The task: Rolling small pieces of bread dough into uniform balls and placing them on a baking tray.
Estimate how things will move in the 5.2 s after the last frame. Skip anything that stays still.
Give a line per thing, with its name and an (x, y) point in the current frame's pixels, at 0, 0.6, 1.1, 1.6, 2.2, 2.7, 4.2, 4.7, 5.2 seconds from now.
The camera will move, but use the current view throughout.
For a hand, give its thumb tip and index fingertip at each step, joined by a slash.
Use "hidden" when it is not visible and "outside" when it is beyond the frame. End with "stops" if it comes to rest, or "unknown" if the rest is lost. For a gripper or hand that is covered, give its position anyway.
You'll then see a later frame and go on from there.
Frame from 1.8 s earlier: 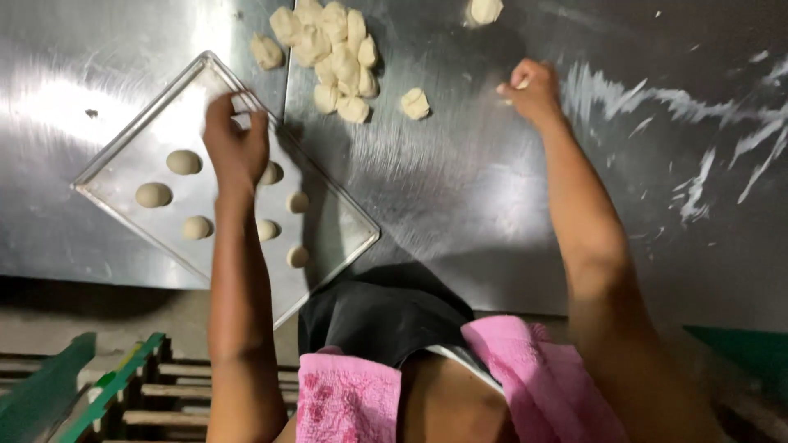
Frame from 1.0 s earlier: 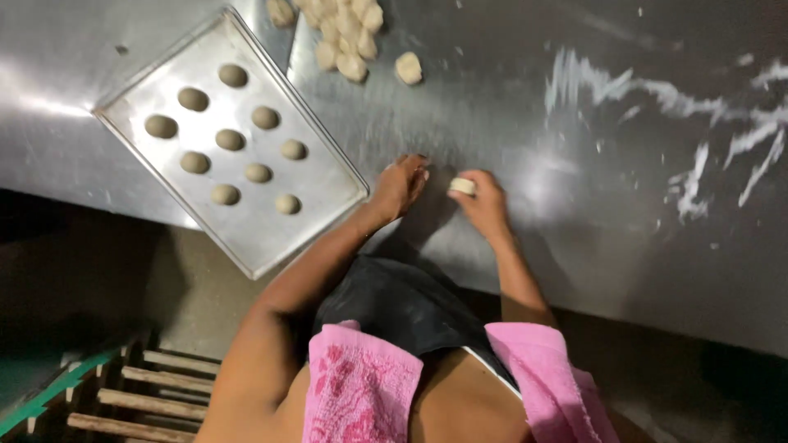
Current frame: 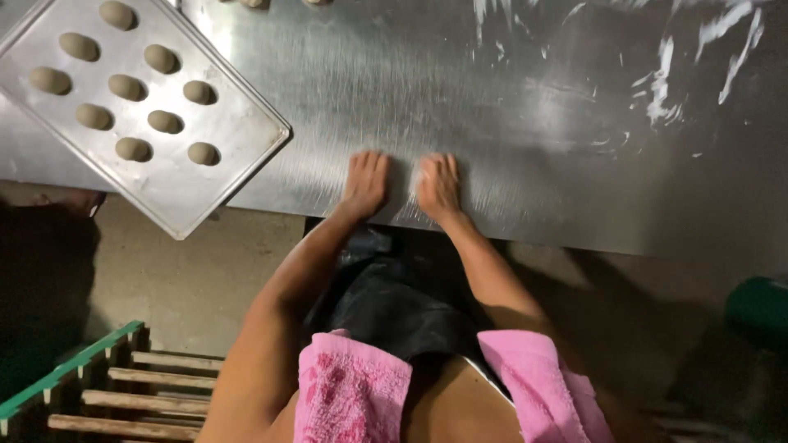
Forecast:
dough ball: (133, 149) (133, 149) (133, 149) (133, 149) (133, 149) (133, 149) (133, 149) (149, 170) (177, 198)
dough ball: (198, 92) (198, 92) (198, 92) (198, 92) (198, 92) (198, 92) (198, 92) (191, 126) (199, 154)
dough ball: hidden hidden hidden hidden hidden hidden (174, 201) (169, 216) (169, 216)
dough ball: hidden hidden hidden hidden hidden hidden (215, 159) (202, 173) (202, 173)
left hand: (382, 176)/(384, 160) (389, 125)/(387, 120) (342, 183)/(337, 169) (394, 133)/(397, 118) (363, 137)/(362, 116) (364, 168)/(370, 150) (211, 198)/(193, 192) (190, 170)/(174, 169) (168, 139)/(127, 131)
right hand: (427, 175)/(427, 167) (445, 124)/(457, 122) (476, 195)/(480, 191) (444, 123)/(446, 111) (465, 140)/(472, 133) (468, 169)/(472, 160) (255, 158)/(246, 141) (233, 134)/(221, 115) (198, 101)/(189, 76)

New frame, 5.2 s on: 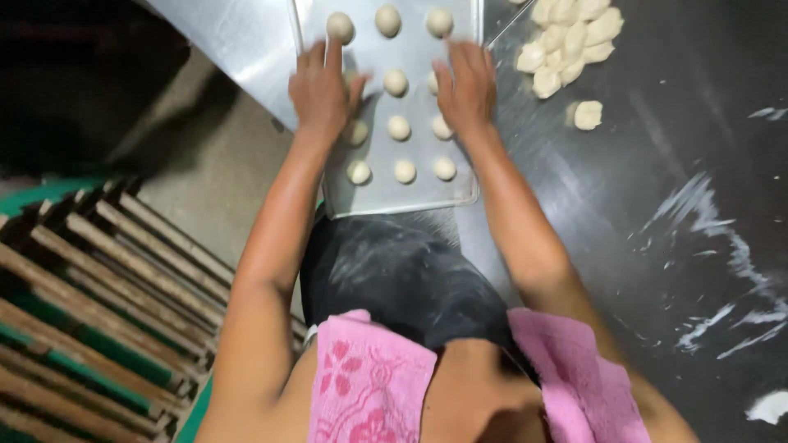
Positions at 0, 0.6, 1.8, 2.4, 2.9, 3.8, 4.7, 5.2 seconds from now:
metal baking tray: (394, 89) (394, 89) (394, 89) (394, 89) (415, 139) (268, 245) (59, 364) (62, 383)
dough ball: (340, 27) (340, 27) (340, 27) (340, 27) (357, 85) hidden hidden hidden
dough ball: (388, 20) (388, 20) (388, 20) (388, 20) (406, 80) hidden hidden hidden
dough ball: (438, 22) (438, 22) (438, 22) (438, 22) (463, 70) hidden hidden hidden
dough ball: (351, 82) (351, 82) (351, 82) (351, 82) (367, 135) (197, 262) hidden hidden
dough ball: (395, 81) (395, 81) (395, 81) (395, 81) (415, 133) (239, 231) hidden hidden
dough ball: (435, 81) (435, 81) (435, 81) (435, 81) (467, 126) (291, 181) hidden hidden
dough ball: (356, 130) (356, 130) (356, 130) (356, 130) (379, 167) (255, 272) hidden hidden
dough ball: (399, 127) (399, 127) (399, 127) (399, 127) (422, 179) (280, 268) hidden hidden
dough ball: (442, 127) (442, 127) (442, 127) (442, 127) (473, 179) (328, 239) hidden hidden
dough ball: (404, 171) (404, 171) (404, 171) (404, 171) (431, 221) (324, 305) hidden hidden
dough ball: (358, 172) (358, 172) (358, 172) (358, 172) (381, 219) (282, 329) hidden hidden
dough ball: (445, 169) (445, 169) (445, 169) (445, 169) (475, 228) (361, 290) hidden hidden
left hand: (370, 71)/(339, 33) (390, 55)/(353, 4) (440, 162)/(402, 110) (344, 218)/(337, 221) (366, 247)/(354, 210) (308, 346)/(304, 310) (94, 347)/(78, 329) (74, 398)/(54, 381)
right hand: (433, 64)/(447, 37) (420, 61)/(450, 11) (348, 42)/outside (498, 187)/(517, 178) (499, 222)/(500, 191) (473, 254)/(437, 210) (456, 228)/(439, 202) (455, 221)/(440, 197)

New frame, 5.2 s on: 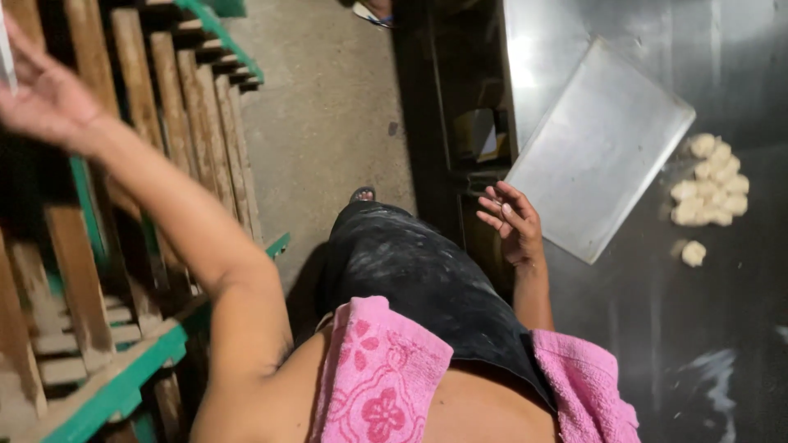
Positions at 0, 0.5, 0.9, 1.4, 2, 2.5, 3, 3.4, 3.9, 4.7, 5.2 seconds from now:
metal baking tray: (596, 150) (596, 150) (596, 150) (578, 28) (556, 46) (553, 35) outside stops
dough ball: (693, 253) (693, 253) (693, 253) (693, 253) (710, 163) (708, 173) (576, 316) (564, 330) hidden hidden hidden
dough ball: (686, 213) (686, 213) (686, 213) (686, 213) (686, 213) (688, 153) (599, 245) hidden hidden hidden hidden
left hand: outside (28, 1)/outside (410, 59)/(409, 59) (441, 51)/(434, 62) (446, 74)/(435, 78) (486, 72)/(492, 50) (527, 216)/(542, 203) (515, 202)/(520, 186) (541, 257)/(549, 251) (594, 273)/(599, 270) (529, 244)/(542, 244)
right hand: (506, 205)/(501, 183) (518, 206)/(519, 187) (534, 205)/(536, 192) (603, 182)/(622, 185) (620, 174)/(642, 172) (604, 153)/(615, 157) (525, 282)/(536, 289) (535, 303)/(535, 308) (551, 268)/(559, 267) (594, 308)/(602, 310) (536, 324)/(545, 324)

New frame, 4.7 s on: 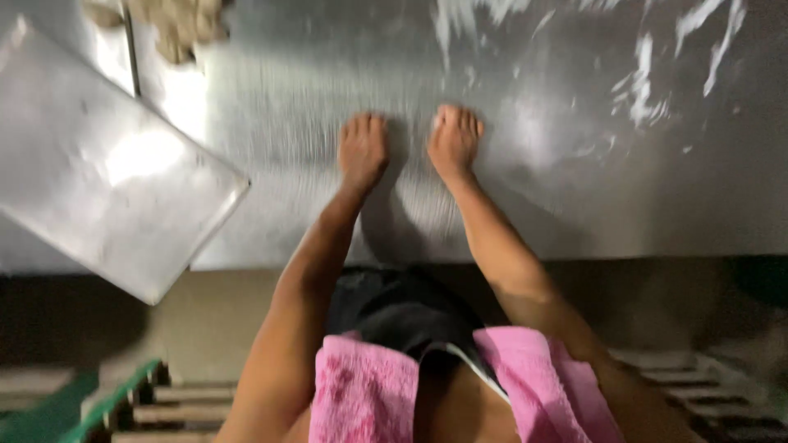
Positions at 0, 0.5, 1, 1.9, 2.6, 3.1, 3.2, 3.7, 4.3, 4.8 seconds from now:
dough ball: hidden hidden hidden hidden hidden hidden hidden hidden (428, 170) (440, 189)
left hand: (381, 129)/(380, 121) (346, 196)/(347, 182) (382, 128)/(382, 117) (364, 147)/(362, 130) (397, 175)/(403, 160) (370, 124)/(373, 105) (383, 125)/(388, 103) (329, 165)/(321, 147) (382, 184)/(396, 159) (248, 206)/(228, 197)
right hand: (439, 118)/(442, 110) (452, 187)/(454, 178) (470, 106)/(481, 95) (487, 135)/(492, 128) (481, 145)/(483, 137) (464, 116)/(468, 102) (445, 107)/(447, 92) (461, 157)/(463, 149) (420, 171)/(426, 147) (447, 185)/(455, 166)

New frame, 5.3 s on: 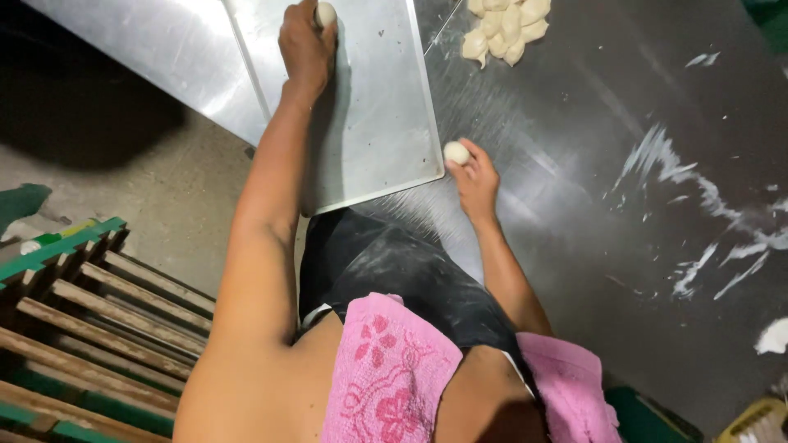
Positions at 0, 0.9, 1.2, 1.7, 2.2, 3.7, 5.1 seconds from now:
dough ball: (457, 153) (350, 50) (362, 47) stops
dough ball: (324, 15) outside outside stops
dough ball: hidden hidden (501, 49) (487, 108) (473, 168) hidden hidden
left hand: (333, 25)/(317, 4) (345, 8)/(329, 3) (331, 50)/(310, 26) (327, 78)/(315, 65) (450, 140)/(453, 135) (462, 194)/(464, 186) (473, 219)/(486, 207)
right hand: (451, 163)/(466, 141) (350, 72)/(359, 50) (484, 61)/(504, 39) outside (460, 170)/(470, 150) (549, 249)/(553, 254) (531, 243)/(537, 239)

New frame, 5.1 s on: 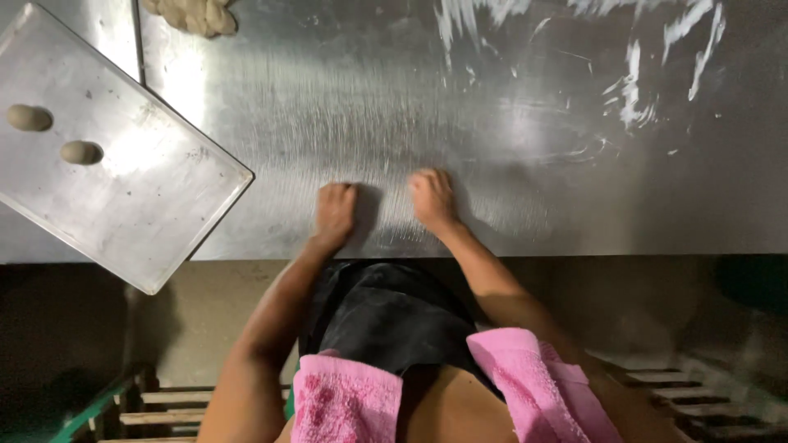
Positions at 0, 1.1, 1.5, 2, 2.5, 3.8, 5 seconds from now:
dough ball: hidden hidden (261, 215) (141, 195) (164, 199) stops
dough ball: hidden (431, 158) (386, 193) (108, 267) (181, 233) stops
left hand: (350, 203)/(352, 186) (368, 170)/(374, 143) (277, 203)/(265, 190) (149, 197)/(134, 189) (197, 210)/(171, 197) (265, 223)/(259, 213) (226, 323)/(213, 325)
right hand: (417, 187)/(415, 180) (419, 144)/(435, 124) (395, 190)/(396, 172) (190, 242)/(175, 224) (314, 203)/(317, 177) (745, 135)/outside (273, 107)/(254, 49)

